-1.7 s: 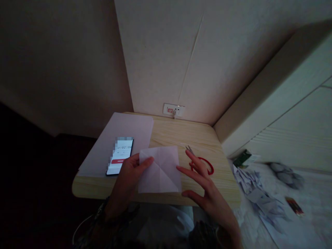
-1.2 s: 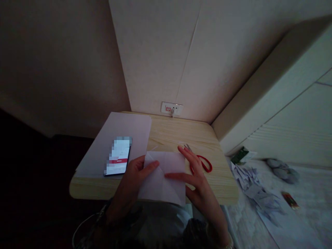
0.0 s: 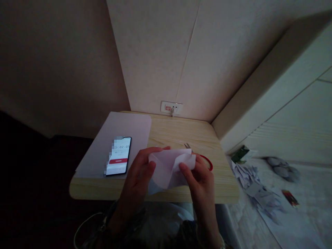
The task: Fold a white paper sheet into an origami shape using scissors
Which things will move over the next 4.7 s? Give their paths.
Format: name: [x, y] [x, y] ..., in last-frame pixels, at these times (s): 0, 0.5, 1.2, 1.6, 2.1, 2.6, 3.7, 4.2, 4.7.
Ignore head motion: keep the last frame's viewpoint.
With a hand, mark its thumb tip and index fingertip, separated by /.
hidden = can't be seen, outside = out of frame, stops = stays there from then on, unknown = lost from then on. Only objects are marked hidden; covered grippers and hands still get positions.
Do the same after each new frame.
white square origami paper: [170, 168] [174, 165] [174, 170] [174, 172] [174, 174] [173, 175] [173, 174] [171, 168] [170, 170]
left hand: [157, 159]/[161, 152] [168, 172]/[168, 173] [161, 164]/[158, 167] [161, 161]/[158, 157] [161, 164]/[158, 159] [161, 164]/[158, 159] [161, 162]/[164, 167] stops
right hand: [181, 163]/[177, 164] [184, 162]/[184, 162] [188, 162]/[187, 166] [188, 162]/[190, 167] [189, 162]/[193, 165] [190, 162]/[195, 157] [192, 160]/[191, 163] [171, 169]/[174, 170] [175, 168]/[176, 166]

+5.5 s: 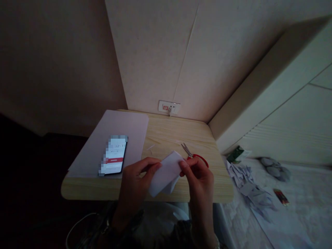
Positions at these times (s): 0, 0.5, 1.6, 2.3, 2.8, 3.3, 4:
white square origami paper: [166, 174] [168, 178] [166, 172] [167, 172] [167, 169] [166, 167] [168, 163]
right hand: [180, 160]/[183, 170] [177, 162]/[181, 171] [178, 161]/[176, 166] [182, 160]/[182, 171] [174, 162]/[175, 174] [170, 164]/[171, 174] [170, 164]/[174, 176]

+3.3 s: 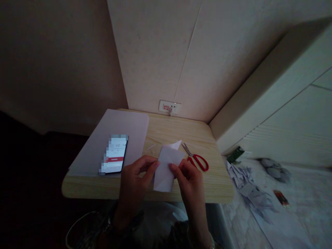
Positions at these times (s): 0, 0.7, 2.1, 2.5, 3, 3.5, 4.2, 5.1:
white square origami paper: [167, 167] [169, 163] [169, 161] [169, 157] [167, 157] [166, 155] [169, 160] [168, 159]
right hand: [171, 164]/[172, 174] [171, 164]/[175, 176] [167, 171]/[171, 175] [164, 170]/[166, 177] [165, 169]/[167, 181] [168, 168]/[167, 172] [172, 164]/[176, 173] [171, 163]/[170, 179]

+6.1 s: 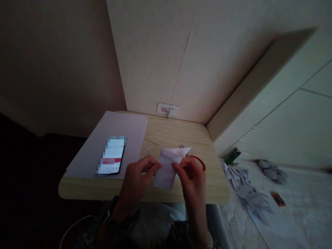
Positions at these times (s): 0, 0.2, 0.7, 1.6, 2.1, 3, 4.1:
white square origami paper: [168, 167] [167, 169] [170, 175] [165, 172] [171, 170] [169, 160] [166, 161]
left hand: [161, 164]/[159, 171] [162, 165]/[160, 172] [165, 170]/[163, 177] [158, 167]/[158, 173] [134, 153]/[140, 172] [147, 153]/[146, 177] [153, 160]/[151, 157]
right hand: [175, 164]/[178, 166] [175, 163]/[178, 166] [179, 163]/[184, 168] [180, 163]/[179, 153] [182, 163]/[181, 169] [186, 168]/[180, 167] [189, 164]/[188, 154]

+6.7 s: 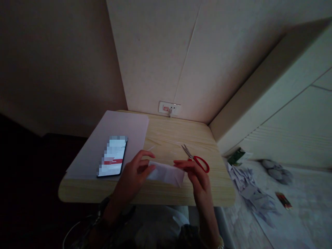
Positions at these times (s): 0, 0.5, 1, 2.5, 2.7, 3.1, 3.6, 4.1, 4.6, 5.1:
white square origami paper: [167, 174] [167, 171] [167, 177] [169, 181] [168, 182] [168, 183] [168, 185] [168, 191] [168, 190] [169, 187]
left hand: [157, 166]/[154, 161] [161, 170]/[155, 156] [161, 171]/[159, 174] [163, 176]/[161, 178] [163, 175]/[161, 177] [163, 167]/[162, 168] [163, 167]/[163, 168] [166, 172]/[166, 174] stops
right hand: [186, 171]/[178, 170] [175, 166]/[174, 170] [171, 171]/[170, 173] [172, 169]/[177, 178] [172, 169]/[178, 179] [171, 171]/[176, 177] [171, 173]/[177, 180] [176, 170]/[178, 181] [176, 171]/[177, 179] [176, 170]/[176, 177]

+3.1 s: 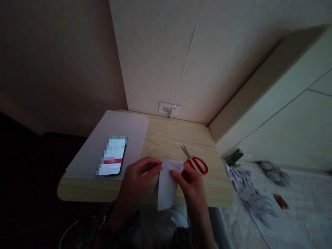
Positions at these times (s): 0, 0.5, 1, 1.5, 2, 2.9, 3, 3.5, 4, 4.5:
white square origami paper: [168, 183] [167, 185] [167, 191] [167, 190] [168, 187] [172, 184] [172, 184] [166, 178] [165, 177] [167, 181]
left hand: [162, 167]/[162, 167] [162, 167]/[162, 168] [165, 172]/[165, 174] [166, 173]/[166, 173] [165, 172]/[166, 173] [170, 176]/[170, 179] [169, 175]/[169, 179] [162, 169]/[162, 172] [161, 168]/[160, 171] [164, 170]/[163, 174]
right hand: [171, 171]/[175, 177] [171, 173]/[176, 180] [176, 170]/[177, 181] [176, 171]/[176, 179] [175, 171]/[175, 177] [183, 167]/[180, 171] [182, 167]/[179, 172] [175, 169]/[175, 172] [176, 168]/[177, 180] [177, 168]/[180, 178]

